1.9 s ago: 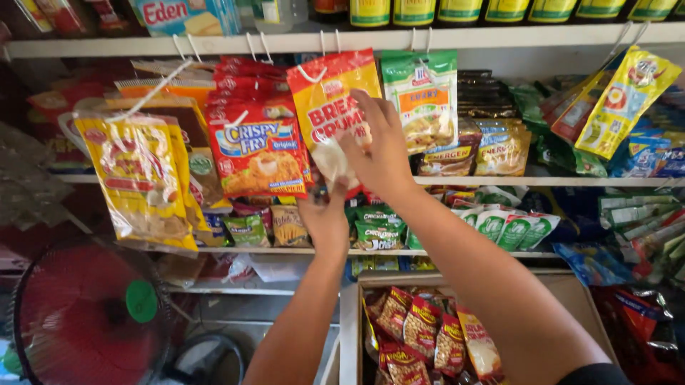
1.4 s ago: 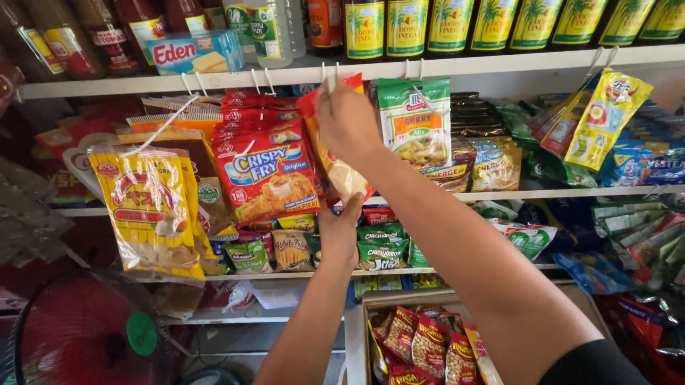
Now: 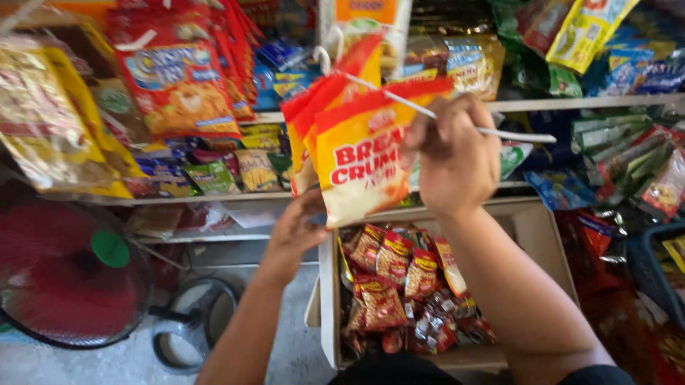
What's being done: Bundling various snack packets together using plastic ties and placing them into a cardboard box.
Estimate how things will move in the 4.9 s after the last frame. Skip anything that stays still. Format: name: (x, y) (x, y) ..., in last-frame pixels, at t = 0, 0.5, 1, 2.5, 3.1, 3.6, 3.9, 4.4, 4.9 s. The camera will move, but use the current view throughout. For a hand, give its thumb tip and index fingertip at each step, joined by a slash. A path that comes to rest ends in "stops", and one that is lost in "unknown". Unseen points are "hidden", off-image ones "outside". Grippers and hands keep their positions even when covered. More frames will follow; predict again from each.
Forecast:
red and yellow bread crumbs packets: (359, 150) (418, 249) (438, 278) (411, 275) (422, 257) (408, 257) (422, 251) stops
white wire hanger hook: (423, 110) (459, 221) (458, 253) (420, 243) (404, 236) (411, 257) (449, 275) (545, 286) (545, 286)
left hand: (328, 233)/(319, 196) (375, 237)/(371, 213) (415, 281)/(408, 265) (380, 275)/(373, 275) (356, 285)/(348, 292) (368, 301)/(357, 292) (424, 298)/(410, 292) (501, 363)/(488, 328) (472, 298)/(468, 288)
right hand: (464, 116)/(448, 132) (495, 214)/(487, 235) (462, 255)/(455, 252) (422, 280)/(419, 282) (436, 263)/(435, 257) (418, 287)/(411, 268) (440, 320)/(439, 318) (519, 345)/(519, 327) (475, 284)/(469, 281)

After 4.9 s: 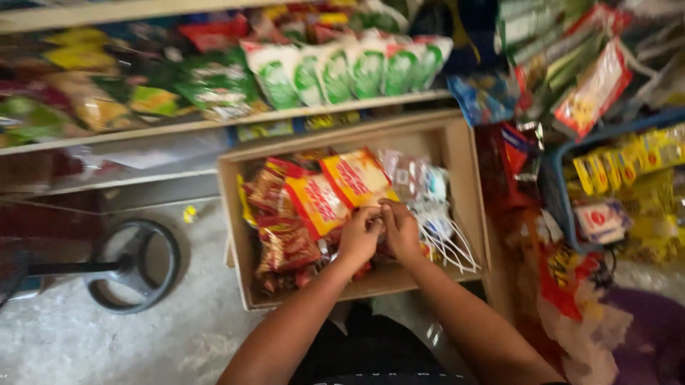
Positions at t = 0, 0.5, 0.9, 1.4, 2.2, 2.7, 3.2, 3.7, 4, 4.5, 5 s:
green and white curry mix packets: hidden outside outside hidden (131, 45) (230, 180) (226, 188) (235, 213) (268, 195) (286, 178) (247, 184)
green and white curry mix packets: hidden hidden hidden hidden (45, 74) (192, 189) (203, 192) (231, 229) (219, 214) (197, 231) (240, 228)
white wire hanger hook: hidden hidden hidden hidden outside (245, 169) (255, 182) (249, 192) (229, 201) (212, 218) (246, 212)
left hand: (381, 223)/(379, 212) (137, 53)/(139, 37) unknown
right hand: (385, 208)/(381, 204) (224, 40)/(216, 53) unknown

